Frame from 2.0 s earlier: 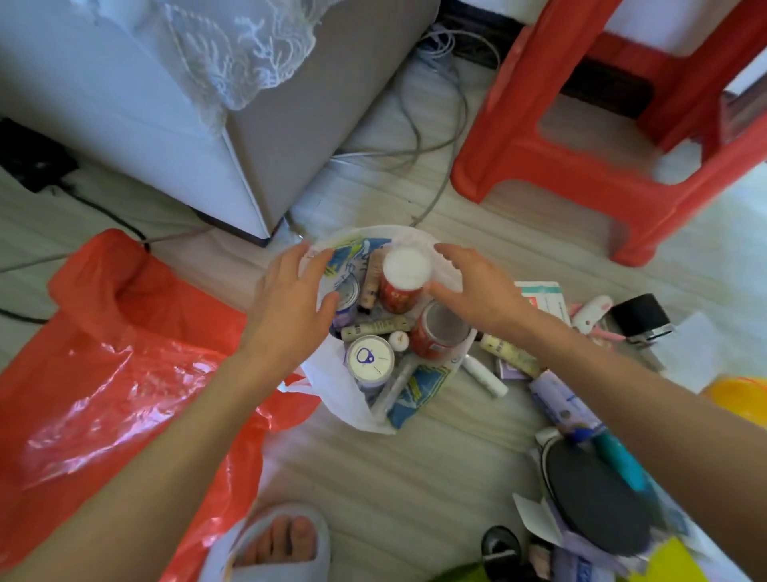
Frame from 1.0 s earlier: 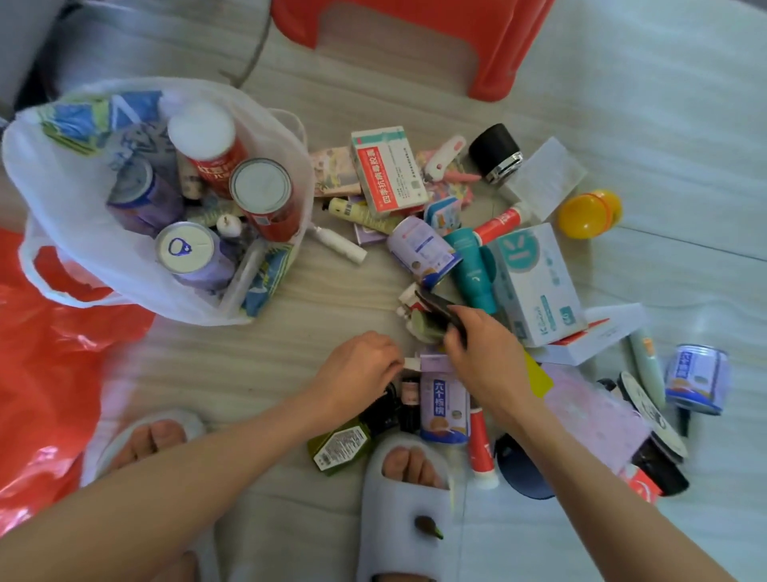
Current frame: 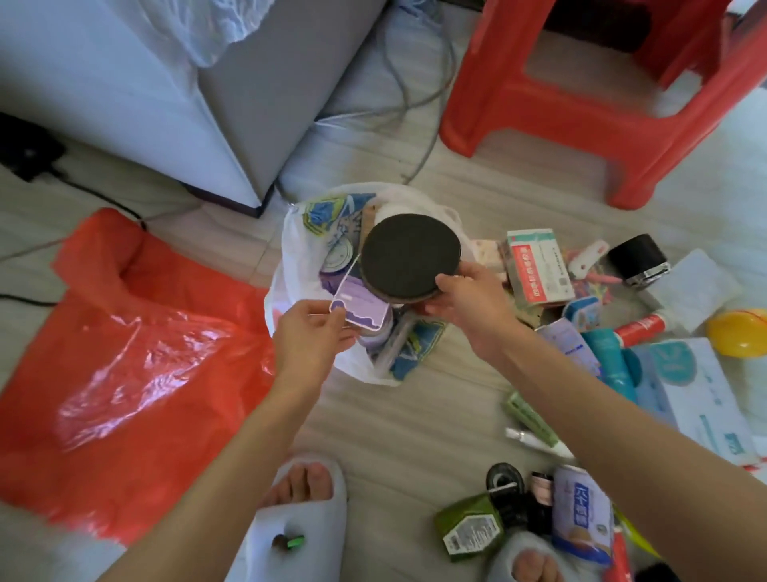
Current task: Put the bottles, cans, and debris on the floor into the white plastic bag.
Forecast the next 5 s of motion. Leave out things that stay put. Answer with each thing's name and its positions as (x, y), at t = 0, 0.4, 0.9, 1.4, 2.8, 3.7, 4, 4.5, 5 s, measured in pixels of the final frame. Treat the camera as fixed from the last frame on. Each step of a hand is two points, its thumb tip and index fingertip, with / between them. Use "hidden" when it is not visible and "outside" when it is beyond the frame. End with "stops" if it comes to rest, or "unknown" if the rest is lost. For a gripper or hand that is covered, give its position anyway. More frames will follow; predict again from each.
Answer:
white plastic bag: (362, 286) (362, 286) (362, 286) (362, 286) (362, 286) (347, 301) stops
black round disc: (410, 257) (389, 258) stops
green pump bottle: (472, 526) (472, 526) (472, 526) (484, 528) (295, 249) (271, 292) (263, 295) (258, 296) (253, 306)
blue and white drink can: (582, 515) (582, 515) (582, 515) (571, 502) (410, 257) (346, 246) (299, 267) (303, 298) (302, 314)
left hand: (338, 305)/(339, 310) (310, 299)/(282, 293) (432, 412)/(429, 383) (496, 539)/(484, 486) (316, 247)/(278, 249) (285, 309)/(248, 294) (268, 310)/(242, 299) (252, 306)/(230, 297) (251, 317)/(234, 312)
right hand: (437, 280)/(430, 273) (428, 311)/(430, 302) (557, 472)/(556, 452) (555, 513)/(586, 466) (409, 248)/(436, 210) (340, 253)/(358, 200) (293, 279)/(290, 226) (296, 311)/(294, 261) (245, 298)/(226, 270)

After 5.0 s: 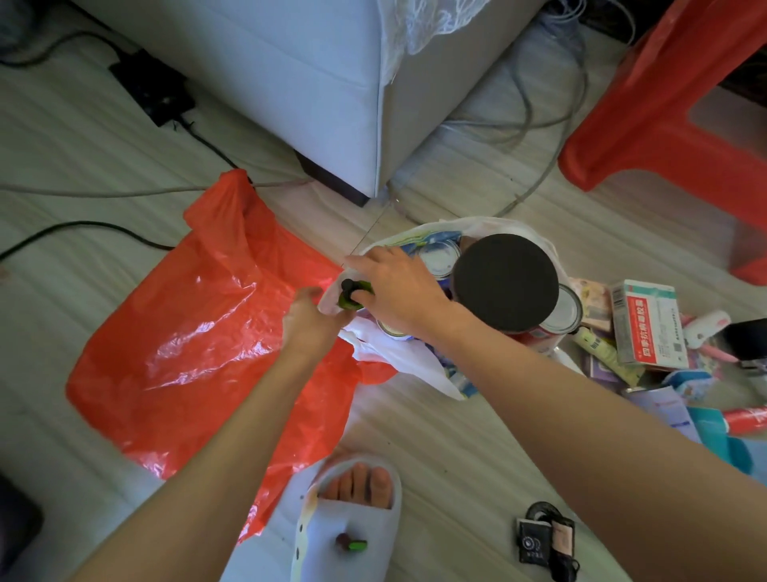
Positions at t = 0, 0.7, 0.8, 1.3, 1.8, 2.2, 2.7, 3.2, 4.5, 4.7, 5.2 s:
white plastic bag: (437, 310) (430, 301) (429, 299) (454, 302) (454, 302) (454, 302) (454, 302) (454, 302) (454, 302) (453, 311) (452, 309)
green pump bottle: (354, 295) (390, 279) (390, 278) (397, 271) stops
bunch of small black items: (548, 540) (548, 540) (548, 540) (548, 540) (548, 540) (525, 525) (505, 502) (499, 487) (419, 295) (419, 295) hidden
small white tube: (607, 526) (607, 526) (607, 526) (607, 526) (607, 526) (588, 512) (555, 465) (541, 454) (483, 262) (458, 276) (456, 290)
small pale green container: (586, 468) (586, 468) (586, 468) (586, 468) (586, 468) (586, 468) (586, 468) (573, 444) (495, 333) (480, 312) (479, 295)
left hand: (352, 306)/(335, 297) (324, 284)/(331, 265) (328, 284)/(328, 258) (492, 377)/(511, 344) outside/(557, 529) (495, 540)/(533, 511) (464, 516)/(522, 496) (486, 497)/(512, 468) (399, 257)/(387, 213) (403, 228)/(402, 217) (407, 247)/(405, 211)
right hand: (356, 286)/(341, 254) (406, 266)/(398, 251) (410, 267)/(402, 250) (568, 375)/(571, 336) (612, 565)/(623, 517) (608, 530)/(611, 526) (569, 483)/(587, 443) (578, 471)/(590, 423) (492, 275)/(506, 249) (472, 276)/(474, 264) (471, 320)/(478, 266)

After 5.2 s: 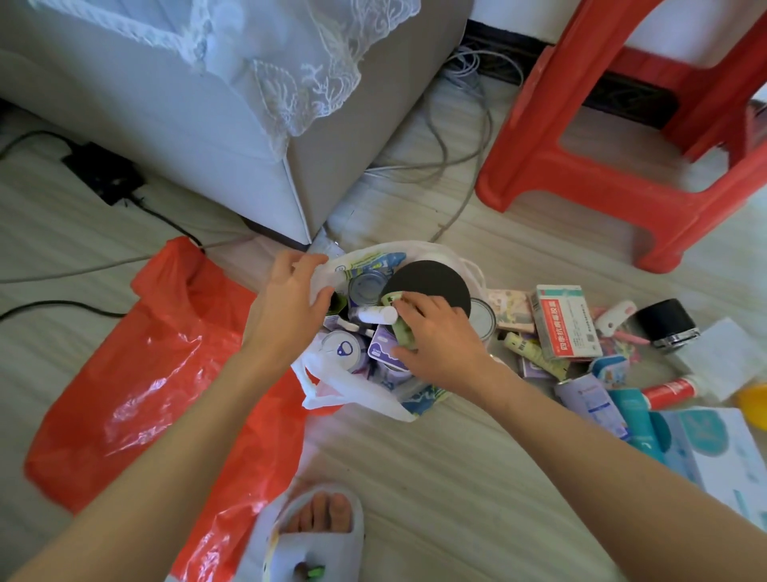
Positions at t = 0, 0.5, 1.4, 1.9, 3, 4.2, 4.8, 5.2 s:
red tube with white cap: (586, 475) (586, 475) (586, 475) (558, 482) (378, 278) (328, 324) stops
small pale pink box: (631, 522) (631, 522) (631, 522) (615, 517) (413, 294) (361, 281) stops
blue and white drink can: (591, 406) (591, 406) (591, 406) (591, 406) hidden hidden (565, 408) (571, 415)
left hand: (326, 286)/(322, 256) (392, 398)/(401, 346) (549, 502)/(583, 484) (537, 468)/(552, 464) (377, 283)/(364, 275) (502, 305)/(503, 287) (563, 365)/(586, 334) (588, 348)/(560, 313)
right hand: (393, 341)/(395, 293) (466, 366)/(474, 306) (625, 577)/(655, 536) (614, 552)/(647, 525) (409, 315)/(412, 265) (555, 354)/(565, 313) (553, 450)/(583, 426) (570, 429)/(588, 400)

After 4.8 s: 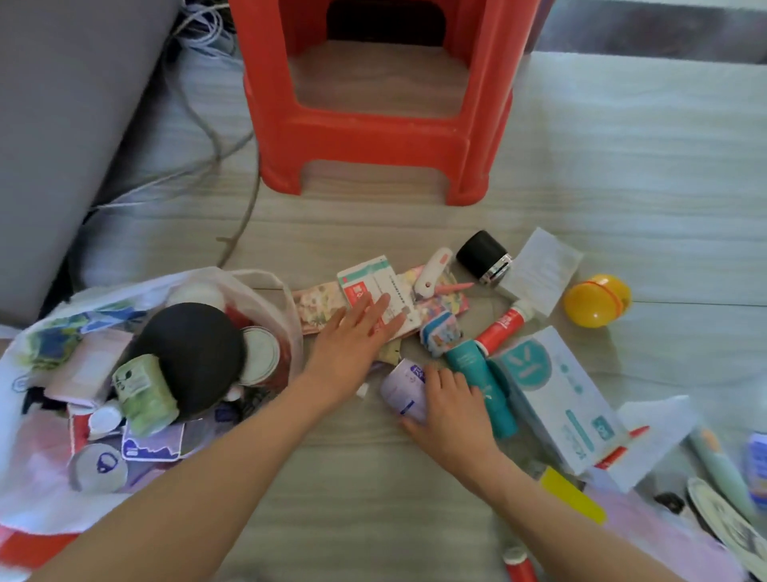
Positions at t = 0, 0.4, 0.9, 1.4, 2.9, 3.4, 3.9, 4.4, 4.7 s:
white plastic bag: (141, 402) (141, 402) (141, 402) (141, 402) (98, 425) (81, 421) (120, 406) stops
red, white and teal medicine box: (376, 292) (366, 296) (299, 305) (96, 374) (45, 394) stops
blue and white drink can: (407, 391) (413, 398) (396, 367) (224, 322) (140, 341) (130, 349) (158, 347) stops
left hand: (386, 351)/(400, 307) (401, 324)/(367, 295) (292, 341)/(279, 295) (92, 425)/(93, 390) outside outside (118, 445)/(107, 391) (315, 441)/(349, 378) (333, 381)/(366, 327)
right hand: (400, 446)/(428, 403) (410, 416)/(426, 373) (378, 396)/(406, 356) (183, 353)/(237, 314) (87, 369)/(156, 330) (113, 357)/(132, 327) (191, 353)/(199, 320) (439, 383)/(442, 345) (430, 337)/(450, 309)

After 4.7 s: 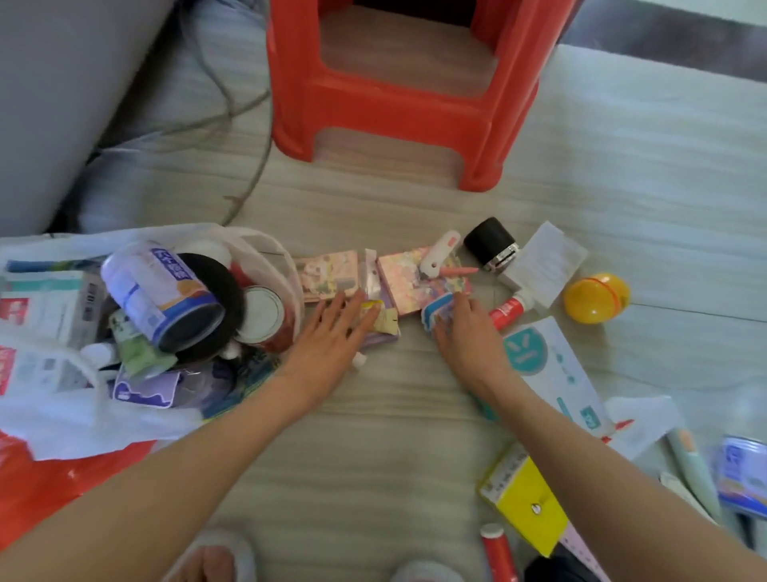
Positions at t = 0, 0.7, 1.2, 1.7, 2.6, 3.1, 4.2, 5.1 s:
white plastic bag: (138, 342) (138, 342) (138, 342) (138, 342) (138, 342) (138, 342) (162, 341) (156, 328)
yellow cream tube with black cap: (381, 319) (358, 351) (66, 246) (19, 321) (82, 265) stops
small blue and white case: (441, 312) (411, 297) (155, 230) (84, 304) (95, 317) stops
left hand: (332, 351)/(370, 300) (327, 391)/(348, 334) outside/(11, 244) outside (59, 388)/(40, 372) outside outside (235, 446)/(261, 402)
right hand: (433, 316)/(455, 291) (393, 284)/(406, 281) (80, 228)/(124, 216) (34, 339)/(54, 265) (140, 341)/(126, 279) (191, 302)/(200, 277) (306, 289)/(304, 303) (290, 367)/(289, 375)

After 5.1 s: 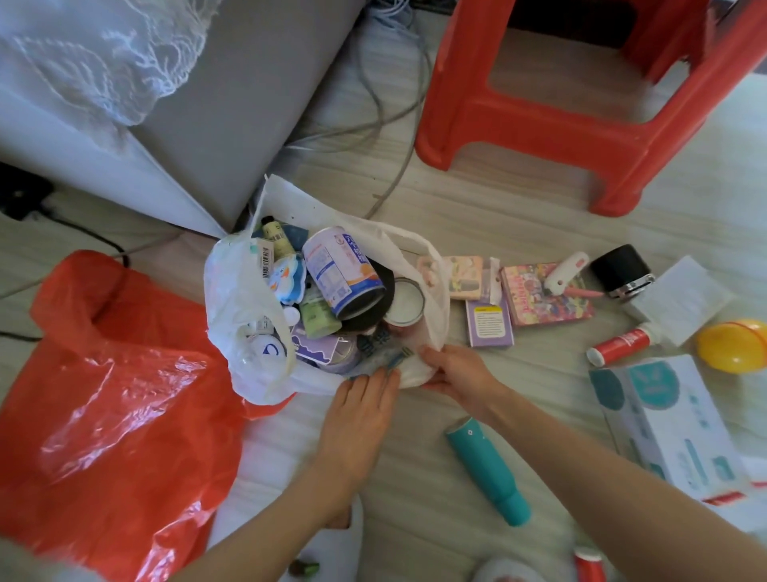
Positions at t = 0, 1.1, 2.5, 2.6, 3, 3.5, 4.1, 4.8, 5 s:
white plastic bag: (321, 298) (320, 315) (320, 315) (320, 315) (287, 323) (273, 323) (307, 309) (320, 261) (358, 275)
teal bottle: (488, 472) (506, 489) (357, 386) (357, 386) (357, 386) (357, 386) (357, 386) hidden hidden
large white and teal box: (671, 426) (685, 416) (518, 364) (475, 366) hidden outside hidden hidden hidden
left hand: (372, 409)/(393, 377) (474, 473)/(481, 464) (288, 381)/(312, 341) (257, 389)/(270, 325) (126, 353)/(140, 371) (71, 333)/(88, 348) (98, 282)/(129, 307) (59, 20)/(44, 51) (139, 83)/(157, 87)
right hand: (421, 352)/(420, 359) (629, 440)/(685, 408) (469, 355)/(533, 268) (442, 345)/(508, 248) (211, 326)/(268, 240) (248, 287)/(255, 275) (393, 228)/(393, 242) outside (531, 19)/(507, 53)

